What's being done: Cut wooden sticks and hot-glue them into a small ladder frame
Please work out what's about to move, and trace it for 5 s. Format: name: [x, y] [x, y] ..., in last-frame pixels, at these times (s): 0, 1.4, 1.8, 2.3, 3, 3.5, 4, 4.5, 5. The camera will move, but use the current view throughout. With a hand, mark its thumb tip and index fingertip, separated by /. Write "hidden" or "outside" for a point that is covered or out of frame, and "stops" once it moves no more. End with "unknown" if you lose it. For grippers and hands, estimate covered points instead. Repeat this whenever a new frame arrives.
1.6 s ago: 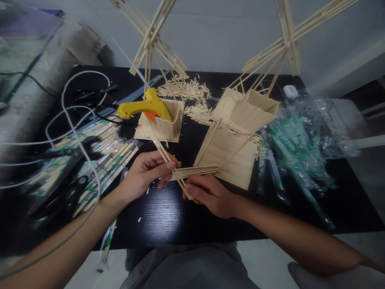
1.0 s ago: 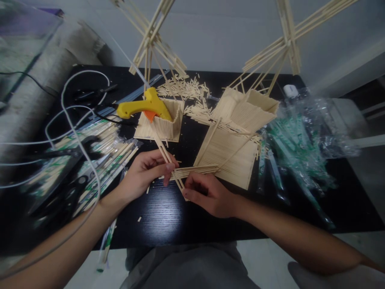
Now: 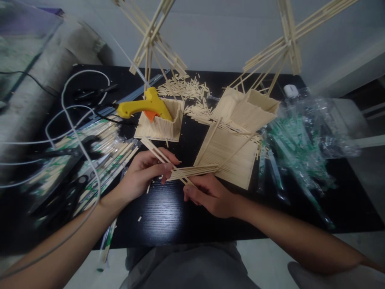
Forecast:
left hand: [172, 166]/[176, 163] [181, 168]/[174, 183] [174, 157]/[172, 173] [163, 146]/[162, 174] [160, 145]/[159, 174] [162, 147]/[166, 172] [163, 146]/[164, 173] [164, 148]/[164, 175] [177, 159]/[172, 176]
right hand: [183, 188]/[188, 203] [184, 190]/[188, 206] [183, 187]/[189, 205] [183, 189]/[189, 206] [183, 189]/[187, 206] [182, 191]/[182, 202] [182, 191]/[183, 202] [182, 201]/[184, 207] [182, 195]/[181, 206]

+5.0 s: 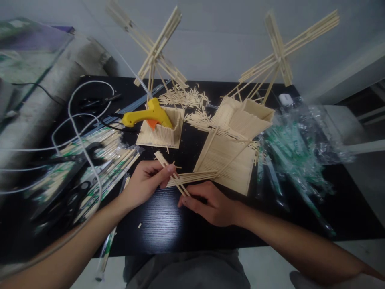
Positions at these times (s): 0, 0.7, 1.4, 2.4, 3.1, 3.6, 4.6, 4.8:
left hand: [178, 166]/[172, 182] [170, 160]/[173, 183] [170, 161]/[175, 182] [167, 157]/[163, 183] [163, 154]/[169, 176] [157, 150]/[175, 171] [164, 153]/[163, 158] [163, 153]/[162, 157]
right hand: [183, 201]/[181, 212] [182, 201]/[183, 213] [180, 206]/[196, 215] [180, 203]/[187, 215] [180, 204]/[188, 216] [181, 203]/[189, 215] [179, 204]/[197, 213] [185, 193]/[183, 208]

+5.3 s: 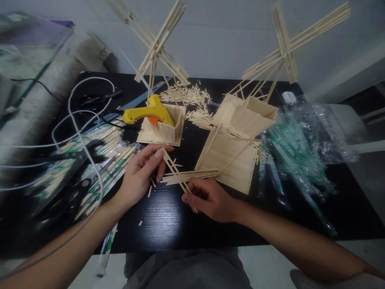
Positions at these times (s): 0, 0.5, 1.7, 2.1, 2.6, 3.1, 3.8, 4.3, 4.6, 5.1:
left hand: [162, 152]/[172, 150] [165, 151]/[160, 172] [164, 155]/[169, 172] [156, 151]/[169, 170] [167, 155]/[161, 180] [167, 157]/[160, 181] [162, 154]/[159, 177] [161, 154]/[160, 176] [155, 151]/[160, 167] [159, 152]/[157, 169]

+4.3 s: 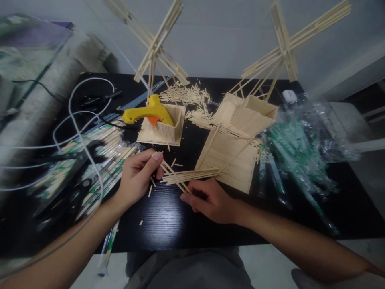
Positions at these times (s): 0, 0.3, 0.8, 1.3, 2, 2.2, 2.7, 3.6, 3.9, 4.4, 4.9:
small wooden stick ladder frame: [176, 178] [174, 176] [174, 177] [175, 178] [176, 178] [176, 178] [176, 178] [182, 181] [183, 182] [183, 182] [185, 178]
left hand: [161, 153]/[161, 175] [155, 151]/[160, 166] [159, 152]/[158, 169] [162, 154]/[160, 170] [171, 160]/[161, 171] [171, 160]/[161, 172] [165, 156]/[159, 175] [172, 164]/[164, 180] [173, 164]/[164, 179] [175, 166]/[165, 180] [175, 163]/[168, 178]
right hand: [181, 198]/[196, 208] [181, 197]/[196, 207] [181, 197]/[196, 207] [180, 198]/[195, 207] [180, 198]/[195, 208] [180, 198]/[194, 207] [180, 199]/[195, 207] [179, 204]/[187, 201] [180, 201]/[187, 202] [181, 200]/[187, 203] [187, 188]/[181, 197]

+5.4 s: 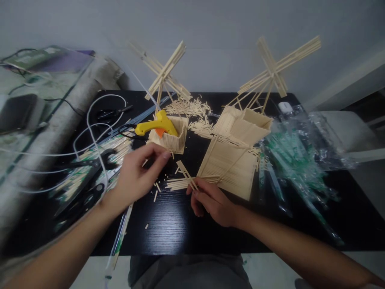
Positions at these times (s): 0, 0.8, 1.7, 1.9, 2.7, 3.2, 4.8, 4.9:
small wooden stick ladder frame: [193, 185] [197, 193] [201, 191] [203, 189] [202, 186] [199, 185] [200, 189] [199, 189]
yellow hot glue gun: [158, 125] [158, 125] [145, 150] [145, 160] [153, 171] [160, 174] stops
left hand: [168, 156]/[167, 159] [155, 124]/[146, 126] [154, 157]/[146, 153] [156, 168]/[150, 163] [163, 179]/[165, 177] [170, 181]/[171, 182] [173, 182]/[170, 179] [175, 181]/[172, 180]
right hand: [192, 193]/[191, 195] [191, 185]/[194, 203] [194, 184]/[193, 191] [198, 182]/[197, 189] [198, 179]/[197, 184] [197, 182]/[194, 183] [195, 183]/[192, 186] [195, 182]/[192, 186]

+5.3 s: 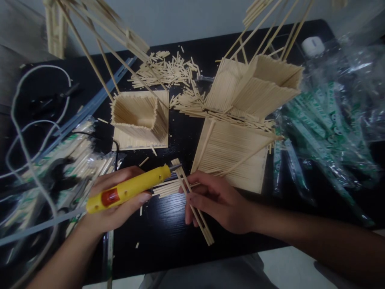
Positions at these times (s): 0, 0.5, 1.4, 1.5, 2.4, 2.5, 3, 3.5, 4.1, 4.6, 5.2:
yellow hot glue gun: [129, 189] [123, 190] [128, 193] [128, 193] [121, 191] [121, 191] [119, 189] [116, 190] [118, 193] [123, 195] [129, 197]
left hand: [150, 190]/[147, 187] [140, 195]/[138, 189] [146, 196]/[143, 192] [146, 197]/[142, 195] [140, 193]/[138, 189] [139, 193]/[138, 190] [137, 192]/[136, 186] [136, 191]/[135, 185] [139, 194]/[136, 190] [144, 199]/[140, 193] [151, 197]/[144, 199]
right hand: [185, 197]/[183, 196] [187, 193]/[186, 190] [188, 194]/[184, 187] [187, 194]/[184, 186] [187, 195]/[182, 188] [187, 194]/[182, 187] [186, 195]/[182, 189] [187, 196]/[182, 192] [187, 197]/[181, 192] [186, 195]/[182, 190] [187, 192]/[183, 193]

